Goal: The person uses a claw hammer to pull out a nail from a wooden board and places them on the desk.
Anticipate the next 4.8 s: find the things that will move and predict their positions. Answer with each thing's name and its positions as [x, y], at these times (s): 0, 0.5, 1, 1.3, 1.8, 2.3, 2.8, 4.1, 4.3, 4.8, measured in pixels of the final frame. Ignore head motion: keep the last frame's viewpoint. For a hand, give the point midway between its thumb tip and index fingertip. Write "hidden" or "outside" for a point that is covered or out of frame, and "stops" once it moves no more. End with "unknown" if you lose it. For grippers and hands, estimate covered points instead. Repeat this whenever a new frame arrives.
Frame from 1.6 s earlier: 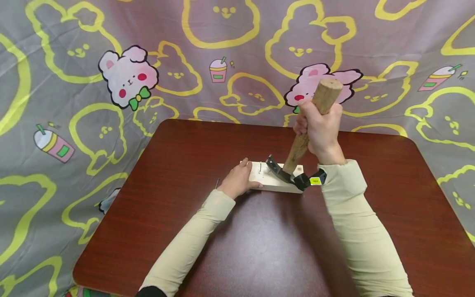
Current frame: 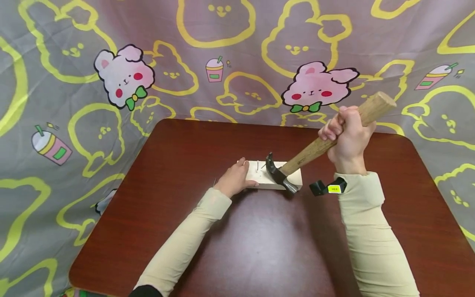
claw hammer with wooden handle: [321, 145] [326, 144] [344, 142] [342, 143] [339, 147] [335, 153] [334, 154] [335, 158] stops
thin metal nail: [264, 165] [270, 164] [283, 161] [281, 164] [276, 167] [269, 170] [269, 171] [218, 171] [206, 181] [203, 184]
left hand: [253, 173] [252, 173] [253, 171] [252, 169] [261, 164] [269, 180] [267, 179] [219, 179] [207, 187] [202, 192]
right hand: [343, 115] [348, 114] [366, 110] [363, 110] [363, 113] [359, 120] [357, 121] [351, 129] stops

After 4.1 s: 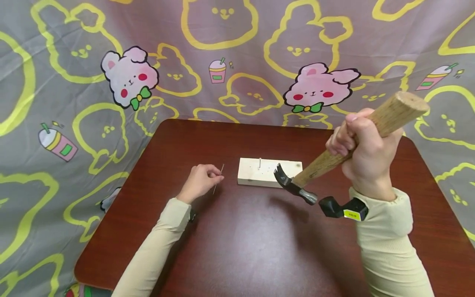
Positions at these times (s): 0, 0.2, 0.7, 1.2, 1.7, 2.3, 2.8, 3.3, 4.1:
claw hammer with wooden handle: [335, 155] [335, 155] [336, 156] [335, 157] [334, 157] [315, 154] [298, 148] [289, 145] [277, 142]
pale wooden board: [270, 172] [270, 172] [270, 172] [270, 172] [270, 172] [270, 174] [275, 179] stops
thin metal nail: [221, 170] [209, 179] [206, 183] [210, 184] [210, 182] hidden hidden [205, 186] [205, 186]
left hand: [222, 178] [210, 186] [205, 190] [206, 189] [210, 185] [251, 169] [256, 176] [258, 178] unknown
right hand: [351, 127] [351, 126] [350, 128] [350, 129] [348, 128] [314, 120] [287, 119] [275, 118] [262, 114]

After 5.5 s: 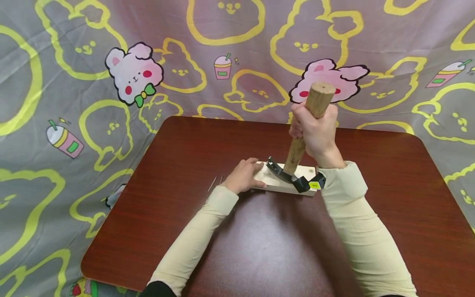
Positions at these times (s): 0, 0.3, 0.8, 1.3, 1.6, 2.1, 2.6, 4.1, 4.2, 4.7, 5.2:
claw hammer with wooden handle: [300, 143] [304, 143] [304, 143] [320, 142] [324, 140] [328, 143] [334, 147] [335, 157] [336, 157] [336, 156] [339, 158]
thin metal nail: [270, 163] [270, 163] [270, 163] [272, 159] [274, 157] [274, 158] [276, 165] [269, 171] [270, 171] [271, 171] [251, 165]
left hand: [264, 175] [265, 175] [265, 175] [265, 176] [265, 177] [266, 176] [266, 166] [271, 177] [271, 177] [272, 175] [249, 171]
right hand: [295, 113] [301, 113] [304, 113] [332, 111] [346, 110] [351, 114] [356, 117] [356, 129] stops

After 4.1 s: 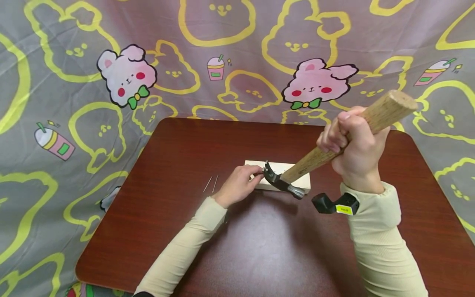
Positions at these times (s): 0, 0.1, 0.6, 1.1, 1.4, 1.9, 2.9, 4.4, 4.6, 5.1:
claw hammer with wooden handle: [323, 154] [323, 154] [324, 153] [327, 155] [328, 156] [327, 158] [333, 159] [361, 187] [363, 191] [369, 195]
thin metal nail: [263, 171] [263, 171] [264, 170] [244, 165] [211, 170] [201, 179] [203, 182] [203, 188] stops
left hand: [264, 177] [264, 176] [265, 174] [243, 170] [209, 176] [199, 186] [201, 187] [255, 178] stops
right hand: [342, 126] [342, 126] [341, 124] [342, 127] [343, 128] [342, 131] [350, 135] [374, 150] [376, 153] [381, 157]

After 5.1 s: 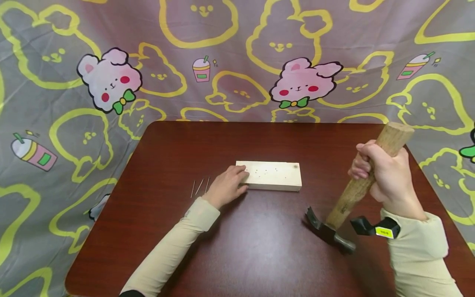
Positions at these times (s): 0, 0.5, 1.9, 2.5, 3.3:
claw hammer with wooden handle: [355, 191] [358, 193] [349, 188] [344, 189] [340, 195]
right hand: [365, 154] [367, 152] [356, 130] [351, 138] [347, 146]

